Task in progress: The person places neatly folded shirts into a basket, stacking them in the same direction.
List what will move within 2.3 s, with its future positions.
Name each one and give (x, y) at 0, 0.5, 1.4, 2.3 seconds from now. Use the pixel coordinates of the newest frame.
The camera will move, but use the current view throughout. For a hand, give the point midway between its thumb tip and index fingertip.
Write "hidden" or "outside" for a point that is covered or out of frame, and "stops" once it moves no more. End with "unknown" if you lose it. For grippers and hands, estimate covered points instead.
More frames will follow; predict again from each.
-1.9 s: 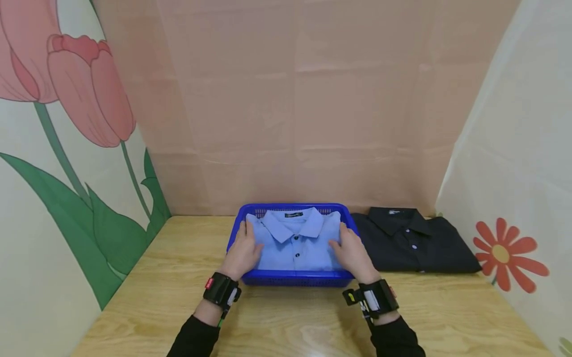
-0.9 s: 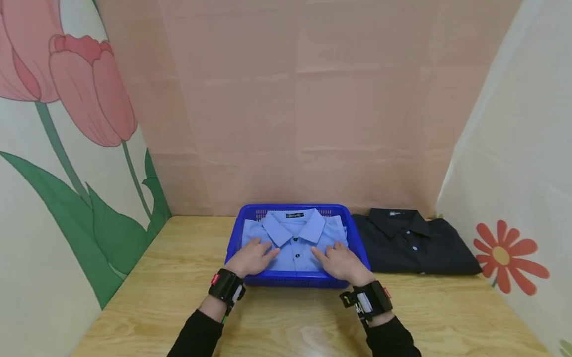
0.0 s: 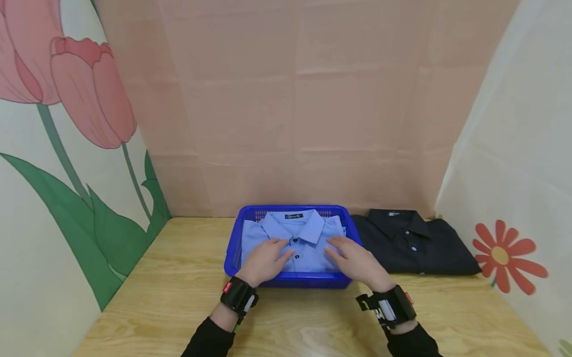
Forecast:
left hand: (308, 246) (338, 250) (367, 254) (382, 264)
right hand: (341, 244) (371, 235) (447, 248) (475, 260)

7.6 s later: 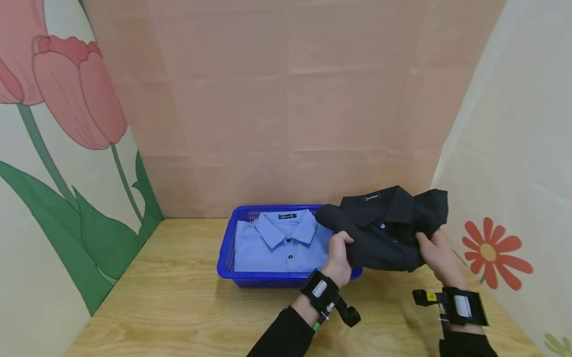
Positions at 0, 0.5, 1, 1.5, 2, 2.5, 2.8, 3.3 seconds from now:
folded black collared shirt: (385, 230) (368, 226) (346, 224) (330, 226) (322, 226) (305, 225) (297, 228) hidden
left hand: (368, 235) (344, 221) (323, 220) (308, 223) (300, 221) (283, 217) (277, 219) unknown
right hand: (432, 230) (415, 231) (392, 226) (375, 227) (368, 228) (353, 231) (346, 236) unknown

